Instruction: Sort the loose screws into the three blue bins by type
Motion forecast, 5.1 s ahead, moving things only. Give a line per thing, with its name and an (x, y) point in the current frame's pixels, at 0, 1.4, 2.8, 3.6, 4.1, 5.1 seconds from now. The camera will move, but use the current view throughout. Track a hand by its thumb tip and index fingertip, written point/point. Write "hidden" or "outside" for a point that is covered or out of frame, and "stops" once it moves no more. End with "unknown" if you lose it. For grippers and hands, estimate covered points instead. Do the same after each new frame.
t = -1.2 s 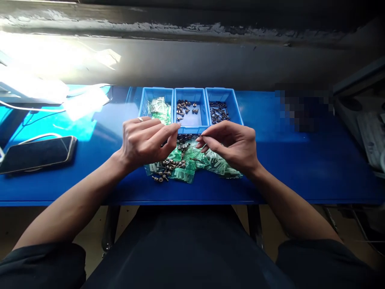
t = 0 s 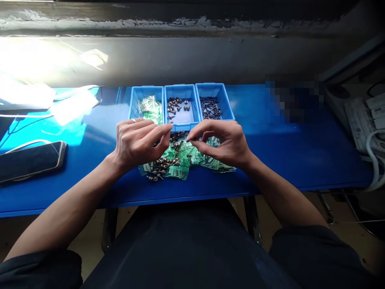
long black screw: hidden hidden hidden hidden (184, 145) (182, 130)
left hand: (169, 132)/(173, 130) (184, 139)/(181, 137) (162, 123)/(166, 120) (167, 127)/(169, 125) (173, 132)/(176, 128) (179, 138)/(178, 128)
right hand: (192, 142)/(189, 142) (189, 143)/(190, 134) (201, 141)/(192, 140) (192, 164)/(185, 160) (190, 146)/(184, 147) (184, 137)/(175, 130)

